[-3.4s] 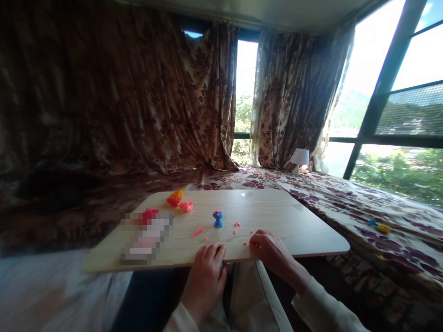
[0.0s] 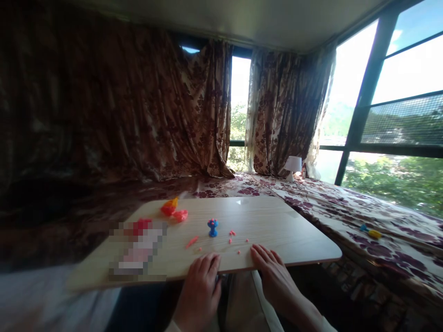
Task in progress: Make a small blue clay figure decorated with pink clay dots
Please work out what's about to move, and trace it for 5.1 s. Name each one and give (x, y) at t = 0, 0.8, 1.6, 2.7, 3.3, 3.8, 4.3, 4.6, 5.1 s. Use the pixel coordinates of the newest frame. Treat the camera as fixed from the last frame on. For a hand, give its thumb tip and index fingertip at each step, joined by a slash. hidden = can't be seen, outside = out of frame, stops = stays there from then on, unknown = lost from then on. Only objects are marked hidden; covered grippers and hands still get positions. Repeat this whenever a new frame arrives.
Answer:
small pink clay piece: (230, 241) (230, 241) (230, 241) (230, 241) (228, 240) (221, 244) (219, 250) (221, 249) hidden
left hand: (214, 279)/(222, 257) (222, 277)/(224, 259) (255, 251)/(256, 255) (220, 251)/(224, 252) (209, 243)/(213, 244) (223, 243)/(226, 248) (223, 247)/(221, 259) (222, 248)/(221, 256) (217, 244)/(220, 249)
right hand: (270, 276)/(250, 249) (277, 277)/(254, 252) (274, 277)/(254, 254) (263, 272)/(247, 249) (231, 239)/(229, 244) (227, 247)/(220, 250) (224, 251)/(219, 257) (225, 251)/(221, 259) (246, 246)/(244, 252)

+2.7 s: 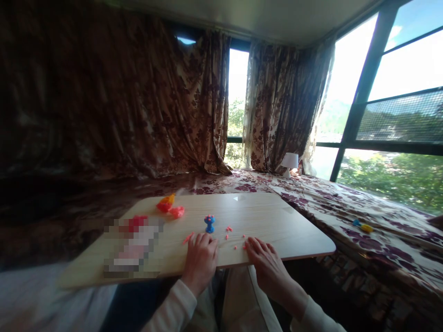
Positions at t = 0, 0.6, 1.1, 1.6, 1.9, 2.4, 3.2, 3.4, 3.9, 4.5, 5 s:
small pink clay piece: (226, 237) (225, 235) (217, 239) (216, 245) (217, 244) hidden hidden hidden hidden hidden hidden
left hand: (217, 246)/(221, 246) (206, 238)/(210, 239) (219, 237)/(223, 243) (220, 242)/(218, 253) (219, 243)/(218, 251) (214, 239)/(217, 244) (213, 238)/(215, 241) (212, 237)/(211, 236) (212, 239)/(213, 236) stops
right hand: (260, 265)/(244, 243) (228, 234)/(226, 239) (224, 242)/(217, 245) (220, 246)/(216, 251) (222, 246)/(218, 254) (243, 240)/(241, 246) (248, 242)/(247, 245) (247, 242)/(243, 243) (246, 245)/(241, 244) (242, 239)/(240, 242) (243, 241)/(241, 245)

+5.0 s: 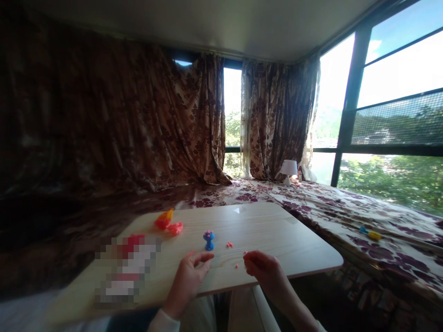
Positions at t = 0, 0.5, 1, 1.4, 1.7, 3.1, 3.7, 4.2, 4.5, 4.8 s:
left hand: (213, 260)/(215, 256) (213, 257)/(213, 265) (219, 263)/(222, 268) (218, 279)/(223, 272) (220, 282)/(225, 270) (230, 300)/(231, 271) (228, 297)/(232, 268) (230, 291)/(229, 264) (229, 289)/(227, 262) (232, 283)/(225, 260)
right hand: (244, 261)/(243, 264) (248, 258)/(248, 268) (257, 260)/(252, 265) (266, 285)/(247, 273) (277, 291)/(256, 265) (273, 296)/(251, 268) (271, 290)/(251, 264) (272, 277)/(254, 257) (263, 259)/(253, 254) (259, 255)/(253, 254)

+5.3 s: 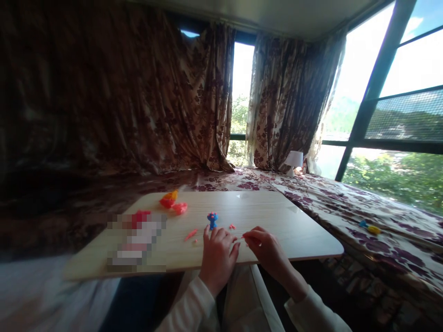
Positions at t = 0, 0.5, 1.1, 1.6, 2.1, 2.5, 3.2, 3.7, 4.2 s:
left hand: (238, 242)/(239, 243) (235, 239)/(240, 239) (237, 233)/(240, 246) (223, 244)/(224, 247) (222, 245)/(225, 251) (219, 246)/(224, 249) (221, 250)/(225, 253) (223, 258)/(229, 256) (223, 270)/(228, 253)
right hand: (247, 238)/(241, 240) (240, 241)/(234, 240) (237, 237)/(232, 241) (257, 238)/(253, 239) (258, 239)/(252, 242) (259, 240)/(252, 240) (272, 250)/(256, 245) (276, 261)/(254, 246) (270, 266)/(254, 248)

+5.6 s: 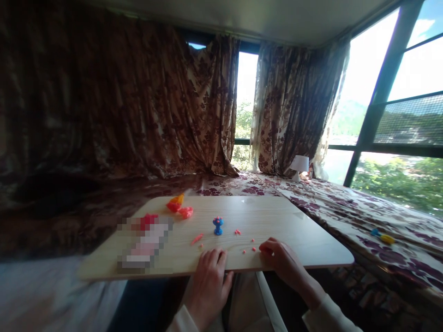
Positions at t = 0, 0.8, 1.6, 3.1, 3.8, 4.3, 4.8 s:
irregular pink clay lump: (237, 231) (237, 231) (237, 231) (241, 231) (235, 236) (234, 239) (233, 239)
left hand: (228, 271)/(231, 254) (235, 275)/(234, 251) (237, 278)/(235, 249) (233, 268)/(229, 244) (233, 239)/(236, 236) (239, 239)/(239, 236) (237, 238)/(238, 245)
right hand: (266, 250)/(260, 253) (278, 272)/(256, 256) (277, 276)/(260, 254) (247, 229)/(243, 233) (237, 239)/(235, 235) (236, 240)/(229, 239) (237, 242)/(228, 243)

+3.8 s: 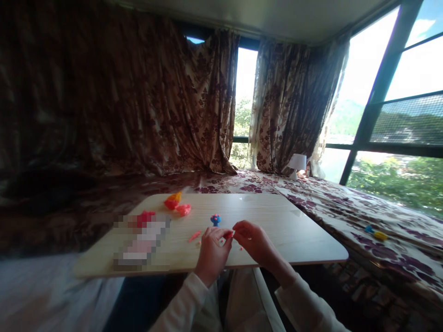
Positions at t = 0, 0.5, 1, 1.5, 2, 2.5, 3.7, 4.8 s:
left hand: (231, 235)/(234, 232) (236, 235)/(237, 232) (235, 234)/(235, 241) (233, 235)/(233, 242) (232, 238)/(233, 238) (234, 236)/(234, 241) (229, 236)/(230, 235) (228, 233)/(226, 240)
right hand: (235, 235)/(232, 232) (234, 236)/(227, 235) (234, 238)/(226, 239) (238, 232)/(234, 240) (235, 237)/(231, 237) (234, 237)/(230, 237) (236, 238)/(233, 236) (236, 236)/(234, 242)

